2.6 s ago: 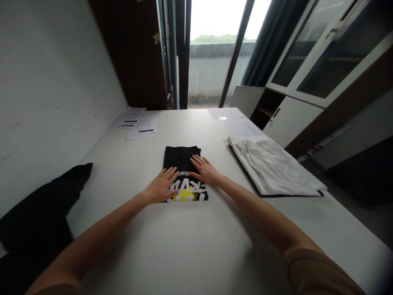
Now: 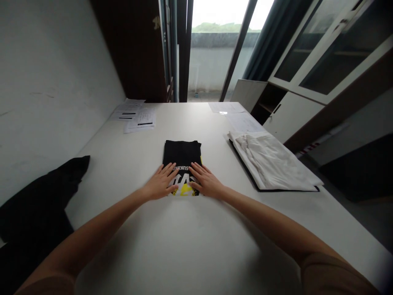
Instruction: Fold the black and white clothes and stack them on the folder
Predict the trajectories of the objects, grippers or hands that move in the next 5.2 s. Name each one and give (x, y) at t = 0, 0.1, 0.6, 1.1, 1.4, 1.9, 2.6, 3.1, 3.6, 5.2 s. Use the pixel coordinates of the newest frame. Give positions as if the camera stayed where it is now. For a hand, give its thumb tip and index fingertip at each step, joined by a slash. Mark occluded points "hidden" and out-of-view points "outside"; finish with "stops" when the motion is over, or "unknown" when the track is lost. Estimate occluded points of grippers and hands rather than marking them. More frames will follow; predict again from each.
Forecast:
black T-shirt with white and yellow print: (183, 166) (183, 166) (183, 166) (183, 166) (183, 166) (183, 167) (182, 168) (184, 172) (186, 174) (233, 174)
left hand: (178, 186)/(180, 170) (180, 180)/(182, 165) (183, 163)/(182, 152) (177, 153)/(175, 145) (173, 151)/(169, 143) (171, 170)/(169, 160) (171, 168)/(166, 153) (174, 169)/(174, 154) (165, 162)/(167, 158) (163, 161)/(174, 161)
right hand: (189, 185)/(187, 168) (188, 180)/(187, 164) (183, 163)/(184, 152) (189, 153)/(190, 145) (192, 151)/(193, 144) (197, 162)/(197, 158) (192, 166)/(190, 157) (184, 167)/(182, 168) (189, 171)/(191, 174) (235, 164)/(229, 160)

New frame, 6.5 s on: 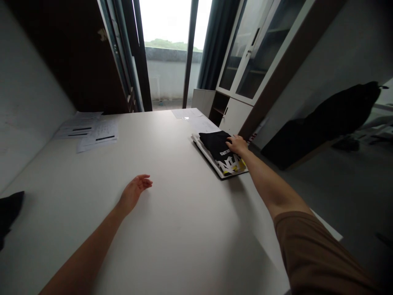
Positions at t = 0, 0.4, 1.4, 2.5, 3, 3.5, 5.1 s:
black Nike T-shirt: (8, 213) (8, 213) (8, 213) (8, 213) (8, 213) (8, 213) (144, 205)
left hand: (139, 178)/(148, 177) (143, 179)/(150, 178) (146, 182)/(151, 179) (148, 183)/(153, 181) (148, 183)/(153, 181) (97, 192)/(100, 186) (118, 181)/(123, 184)
right hand: (226, 142)/(227, 138) (212, 146)/(215, 139) (217, 155)/(220, 147) (208, 147)/(212, 138) (212, 140)/(215, 137) unknown

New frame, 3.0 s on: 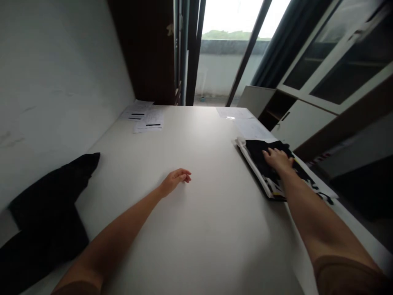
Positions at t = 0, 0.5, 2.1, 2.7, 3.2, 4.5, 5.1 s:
black Nike T-shirt: (49, 215) (49, 215) (178, 191) (176, 191) (176, 197) (188, 178) (190, 182)
left hand: (186, 175)/(190, 175) (144, 169)/(146, 165) (161, 165)/(163, 169) (186, 178)/(192, 165) (182, 156)/(182, 164) (109, 169)/(112, 171) (173, 208)/(173, 208)

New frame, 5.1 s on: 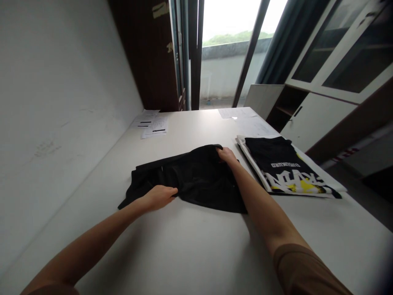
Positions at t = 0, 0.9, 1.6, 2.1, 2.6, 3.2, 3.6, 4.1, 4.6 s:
black Nike T-shirt: (190, 178) (169, 201) (176, 198) (180, 196) (180, 192) (179, 192) (173, 197) (171, 192) (171, 192)
left hand: (174, 199)/(175, 200) (161, 170)/(158, 162) (150, 175)/(148, 174) (161, 166)/(163, 158) (130, 152)/(130, 149) (155, 201)/(149, 206) (128, 205)/(119, 210) (197, 241)/(207, 222) (226, 272)/(238, 246)
right hand: (216, 147)/(216, 152) (183, 177)/(182, 163) (208, 152)/(206, 153) (222, 150)/(224, 147) (225, 149)/(223, 147) (225, 150)/(220, 149) (231, 149)/(228, 149) (211, 155)/(212, 151) (213, 153)/(215, 147)

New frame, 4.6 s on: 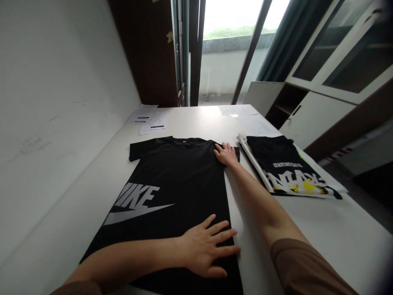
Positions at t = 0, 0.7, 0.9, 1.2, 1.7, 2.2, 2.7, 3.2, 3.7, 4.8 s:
left hand: (230, 277)/(243, 249) (203, 205)/(208, 191) (189, 172)/(189, 162) (188, 165)/(186, 155) (185, 162)/(183, 152) (232, 239)/(240, 240) (231, 245)/(236, 246) (229, 257)/(232, 255) stops
right hand: (214, 151)/(217, 145) (222, 151)/(227, 147) (223, 151)/(229, 150) (225, 149)/(228, 148) (226, 151)/(227, 145) (222, 148)/(220, 143) (228, 149)/(224, 144) (227, 148)/(229, 143) (224, 150)/(227, 143) (229, 150)/(228, 148)

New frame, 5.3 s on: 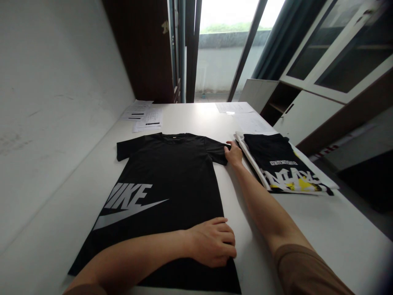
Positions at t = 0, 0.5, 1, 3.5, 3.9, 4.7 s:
black Nike T-shirt: (167, 195) (167, 196) (166, 196) (161, 202) (157, 202) (160, 201)
left hand: (228, 258)/(231, 257) (228, 258)/(231, 257) (228, 258)/(231, 257) (197, 273)/(199, 272) (168, 256)/(168, 257) (153, 294)/(166, 283)
right hand: (226, 147)/(227, 143) (227, 148)/(224, 145) (226, 147)/(223, 143) (197, 131)/(197, 125) (167, 136)/(168, 131) (158, 144)/(155, 137)

